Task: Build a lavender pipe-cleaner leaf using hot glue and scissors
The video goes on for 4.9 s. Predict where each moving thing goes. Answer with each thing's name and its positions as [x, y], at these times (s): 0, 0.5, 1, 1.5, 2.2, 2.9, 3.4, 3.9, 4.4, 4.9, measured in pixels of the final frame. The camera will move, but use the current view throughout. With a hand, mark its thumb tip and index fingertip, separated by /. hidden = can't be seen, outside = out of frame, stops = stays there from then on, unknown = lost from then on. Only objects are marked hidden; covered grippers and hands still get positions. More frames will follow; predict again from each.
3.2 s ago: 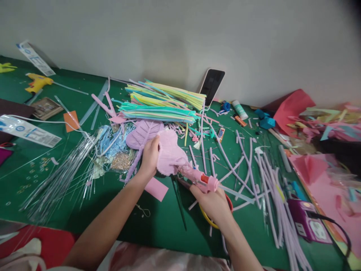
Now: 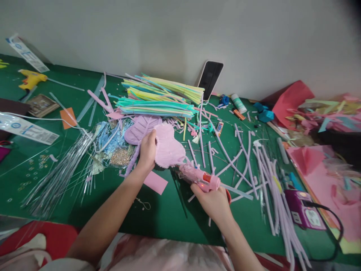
pink hot glue gun: [200, 177] [198, 172] [197, 173] [198, 178] [233, 151] [231, 154] stops
short lavender pipe cleaner: [193, 154] [193, 154] [193, 154] [193, 154] [193, 154] [192, 149] [171, 148] stops
right hand: [197, 183]/[198, 190] [194, 178]/[196, 183] [194, 180]/[197, 184] [195, 185]/[199, 189] [234, 156]/[239, 150] [191, 146]/[194, 154] [173, 148]/[175, 152] [171, 149]/[173, 152] [174, 144]/[183, 153] [179, 167]/[178, 165]

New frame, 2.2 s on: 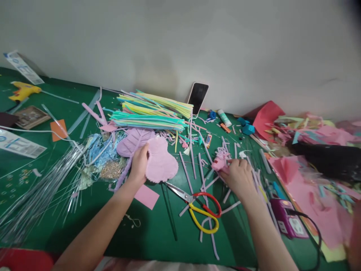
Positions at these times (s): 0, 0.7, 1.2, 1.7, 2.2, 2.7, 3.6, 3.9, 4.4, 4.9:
lavender pipe-cleaner leaf with wire stem: [160, 160] [161, 161] [160, 161] [159, 162] [160, 161] [161, 160] [161, 160] [164, 160] [166, 162] [165, 165]
short lavender pipe cleaner: [186, 173] [183, 162] [163, 160] [163, 161] [163, 160] [163, 160] [161, 158] [162, 157] [165, 159] [165, 165]
left hand: [151, 143]/[153, 149] [151, 143]/[151, 151] [151, 144]/[149, 155] [151, 143]/[148, 155] [151, 143]/[149, 154] [150, 143]/[149, 153] [148, 143]/[149, 151] [156, 145]/[156, 144] [166, 150]/[161, 143] [163, 146]/[162, 145]
right hand: [223, 167]/[227, 161] [182, 159]/[185, 166] [165, 160]/[167, 164] [163, 161]/[166, 164] [166, 157]/[175, 165] [171, 180]/[170, 178] [167, 176]/[180, 170] [168, 171]/[181, 162] [169, 170]/[176, 163] [170, 167]/[176, 161]

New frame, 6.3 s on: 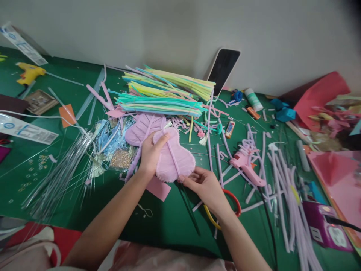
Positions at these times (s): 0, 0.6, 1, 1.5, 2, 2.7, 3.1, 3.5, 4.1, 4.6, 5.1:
lavender pipe-cleaner leaf with wire stem: [174, 157] [176, 157] [175, 156] [174, 159] [174, 160] [180, 156] [187, 148] [178, 145] [178, 144] [187, 140] [189, 140]
short lavender pipe cleaner: [174, 158] [176, 158] [175, 157] [172, 159] [172, 159] [179, 154] [188, 148] [176, 144] [176, 144] [187, 140] [189, 140]
scissors with red and yellow handles: [214, 205] [214, 205] [214, 205] [214, 205] [214, 205] [214, 205] [214, 205] [210, 198] [261, 184] [241, 183] [237, 180]
left hand: [170, 133]/[169, 132] [176, 136]/[173, 135] [174, 135]/[172, 132] [169, 132]/[171, 137] [170, 133]/[170, 135] [152, 125]/[149, 129] [167, 128]/[172, 137] [180, 143]/[179, 138] [183, 142]/[180, 137] [194, 141]/[188, 133] [199, 144]/[192, 134]
right hand: [179, 177]/[179, 173] [185, 174]/[183, 170] [178, 179]/[180, 172] [177, 178]/[177, 166] [177, 178]/[177, 166] [185, 173]/[186, 164] [190, 166]/[191, 156] [222, 206]/[215, 190] [245, 193]/[255, 171] [246, 181]/[238, 170] [241, 179]/[234, 168]

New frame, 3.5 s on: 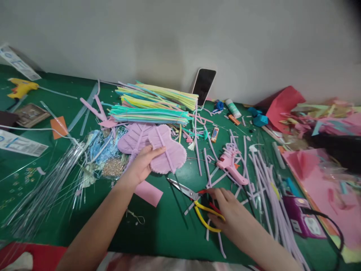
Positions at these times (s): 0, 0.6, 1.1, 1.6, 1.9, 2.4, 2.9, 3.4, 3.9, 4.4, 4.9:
lavender pipe-cleaner leaf with wire stem: [168, 151] [167, 149] [176, 146] [178, 146] [179, 147] [181, 149] [182, 149] [168, 139] [175, 131] [178, 133] [181, 136]
short lavender pipe cleaner: [166, 150] [166, 149] [175, 146] [178, 146] [179, 147] [180, 149] [182, 148] [168, 138] [174, 131] [178, 132] [181, 134]
scissors with red and yellow handles: [199, 199] [237, 179] [218, 178] [215, 176] [218, 175] [219, 171] [220, 169] [214, 193] [211, 199] stops
left hand: [169, 148]/[168, 144] [172, 148]/[169, 143] [181, 146]/[177, 139] [185, 148]/[180, 140] [186, 149]/[179, 141] [187, 149]/[182, 144] [189, 150]/[184, 144] [177, 138]/[171, 131] [185, 134]/[176, 121] [187, 136]/[179, 124] [191, 139]/[182, 127]
right hand: [212, 206]/[204, 192] [228, 190]/[235, 170] [225, 178]/[219, 170] [222, 178]/[216, 168] [230, 174]/[215, 166] [231, 162]/[219, 164] [229, 162]/[220, 160] [223, 189]/[218, 187] [196, 171]/[194, 170] [173, 160]/[174, 164] [176, 158]/[177, 164]

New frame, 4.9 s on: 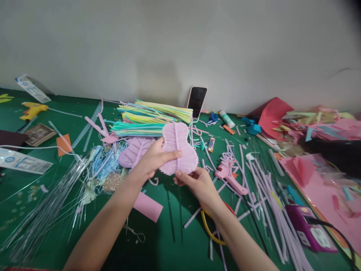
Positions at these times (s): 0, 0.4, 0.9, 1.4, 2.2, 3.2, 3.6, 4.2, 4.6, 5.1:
lavender pipe-cleaner leaf with wire stem: [178, 150] [173, 160] [179, 167] [177, 169] [176, 170] [173, 168] [173, 168] [174, 168] [175, 177] [167, 194]
short lavender pipe cleaner: [178, 148] [173, 159] [180, 166] [179, 168] [177, 168] [174, 168] [173, 167] [175, 167] [175, 176] [167, 193]
left hand: [187, 153]/[179, 141] [175, 141]/[176, 144] [187, 152]/[183, 150] [188, 157]/[183, 150] [185, 149]/[179, 147] [180, 141]/[175, 146] [179, 141]/[174, 145] [178, 143]/[174, 145] [185, 169]/[177, 159] [175, 184]/[168, 171]
right hand: [174, 171]/[176, 177] [173, 186]/[171, 184] [180, 167]/[177, 164] [177, 168]/[175, 167] [180, 165]/[176, 172] [176, 164]/[172, 165] [174, 170]/[172, 168] [174, 173]/[173, 167] [174, 180]/[173, 174] [168, 204]/[171, 189]

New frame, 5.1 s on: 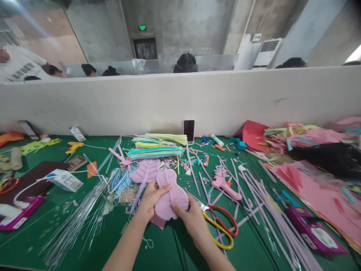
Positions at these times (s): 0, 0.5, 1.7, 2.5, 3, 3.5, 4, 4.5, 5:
lavender pipe-cleaner leaf with wire stem: [170, 196] [162, 195] [167, 166] [170, 164] stops
short lavender pipe cleaner: [170, 195] [162, 193] [168, 166] [170, 164] stops
long lavender pipe cleaner: [188, 157] [188, 157] [188, 154] [205, 136] [215, 136] [214, 137] [214, 142] [191, 174] [187, 182]
left hand: [175, 185]/[170, 179] [168, 185]/[163, 181] [172, 150]/[171, 149] [173, 146]/[173, 147] [175, 146]/[173, 144] [172, 144]/[171, 142] [171, 144]/[169, 145] stops
right hand: [171, 202]/[174, 194] [194, 188]/[192, 192] [187, 150]/[187, 144] [193, 133]/[187, 137] [185, 135]/[184, 141] [182, 137]/[182, 143] [180, 140]/[180, 143] [187, 159]/[174, 148] [177, 155]/[175, 152]

